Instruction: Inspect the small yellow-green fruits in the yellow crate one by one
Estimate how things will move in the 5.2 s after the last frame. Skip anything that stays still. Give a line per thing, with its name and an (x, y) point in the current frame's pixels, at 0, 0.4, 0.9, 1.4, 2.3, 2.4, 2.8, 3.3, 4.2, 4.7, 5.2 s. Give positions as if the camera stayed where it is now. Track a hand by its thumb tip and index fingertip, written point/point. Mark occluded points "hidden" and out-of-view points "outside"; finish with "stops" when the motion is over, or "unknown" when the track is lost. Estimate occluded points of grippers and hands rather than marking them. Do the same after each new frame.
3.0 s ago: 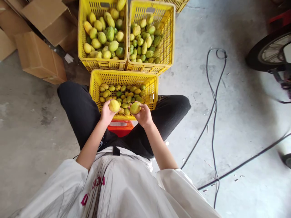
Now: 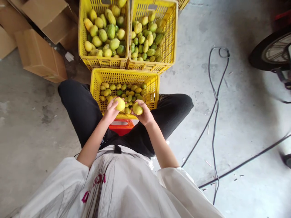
small yellow fruit: (120, 104) (117, 104) (117, 105) (115, 106) (116, 106) (117, 106) (117, 107) (116, 108) (114, 108) (114, 109) (116, 108)
small yellow-green fruit: (138, 108) (137, 108) (136, 106) (136, 109) (141, 110) (141, 109) (141, 110) (140, 110) (144, 111) (147, 112) (144, 114)
left hand: (119, 100)/(118, 98) (118, 99)/(113, 98) (119, 100)/(116, 98) (121, 103)/(114, 99) (120, 101)/(116, 100) (120, 102)/(116, 100) (120, 103)/(117, 101) (119, 103)/(118, 102) (112, 103)/(113, 103) (116, 104)/(114, 103) (116, 103)/(115, 102)
right hand: (136, 102)/(136, 102) (136, 101)/(136, 102) (135, 100)/(136, 101) (134, 102)/(136, 102) (140, 103)/(138, 103) (140, 103)/(139, 103) (141, 104)/(140, 104) (140, 107)/(141, 105) (146, 107)/(145, 107) (147, 109)/(147, 106) (143, 110)/(145, 107)

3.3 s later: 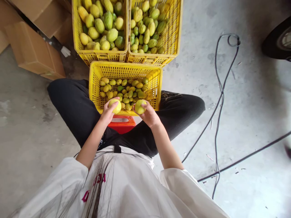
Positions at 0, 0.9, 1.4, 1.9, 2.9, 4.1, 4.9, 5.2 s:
small yellow fruit: (115, 106) (114, 105) (113, 107) (115, 105) (121, 106) (117, 106) (112, 118) (116, 115)
small yellow-green fruit: (140, 107) (145, 108) (148, 108) (144, 111) (141, 106) (138, 111) (131, 116) (133, 116)
left hand: (118, 101)/(117, 99) (111, 100)/(112, 100) (115, 101)/(113, 100) (116, 101)/(114, 100) (121, 102)/(120, 100) (119, 100)/(114, 101) (112, 114)/(114, 111) (112, 111)/(119, 106)
right hand: (141, 104)/(142, 102) (147, 104)/(146, 103) (148, 106)/(148, 103) (144, 107)/(146, 104) (140, 99)/(140, 99) (137, 107)/(139, 104) (130, 114)/(130, 110) (132, 110)/(133, 109)

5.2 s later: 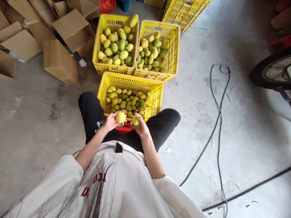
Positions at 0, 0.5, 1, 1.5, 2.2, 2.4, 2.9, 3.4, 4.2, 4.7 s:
small yellow-green fruit: (136, 121) (137, 117) (138, 120) (138, 117) (136, 121) (135, 119) (137, 118) (137, 118) (136, 114) (137, 117)

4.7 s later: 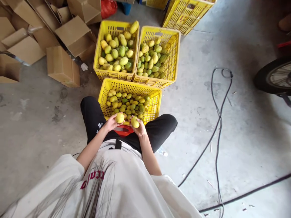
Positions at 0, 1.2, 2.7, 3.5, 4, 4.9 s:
small yellow-green fruit: (135, 122) (135, 118) hidden (137, 112) hidden hidden
left hand: (117, 114)/(121, 112) (116, 113)/(122, 111) (117, 113)/(120, 113) (121, 114)/(118, 114) (117, 112)/(116, 113) (109, 98)/(104, 91)

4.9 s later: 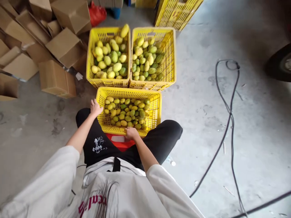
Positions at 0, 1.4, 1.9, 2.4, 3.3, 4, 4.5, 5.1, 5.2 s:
plump yellow fruit: hidden hidden hidden hidden hidden (110, 140) (110, 135) stops
oval yellow-green fruit: hidden hidden hidden (117, 108) (129, 121) (133, 141) (130, 137) (130, 141) (131, 139)
left hand: (106, 108)/(101, 101) (106, 102)/(106, 102) (106, 102)/(107, 102) (106, 99)/(105, 99) unknown
right hand: (125, 136)/(125, 133) (111, 106)/(114, 102) unknown

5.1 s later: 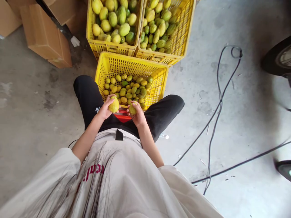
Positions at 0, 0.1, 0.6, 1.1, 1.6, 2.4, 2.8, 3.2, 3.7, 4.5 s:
left hand: (115, 98)/(114, 96) (112, 96)/(113, 94) (115, 97)/(114, 95) (111, 95)/(115, 91) (117, 100)/(117, 95) (114, 93)/(115, 95) (110, 92)/(115, 91) (113, 93)/(115, 95) (112, 95)/(116, 94) (115, 95)/(116, 94)
right hand: (131, 102)/(132, 102) (135, 102)/(135, 101) (134, 103)/(136, 103) (136, 102)/(134, 99) (127, 105)/(131, 104) (130, 103)/(134, 100) (136, 100)/(137, 99) (134, 101)/(137, 101) (135, 102)/(138, 101) (130, 105)/(135, 102)

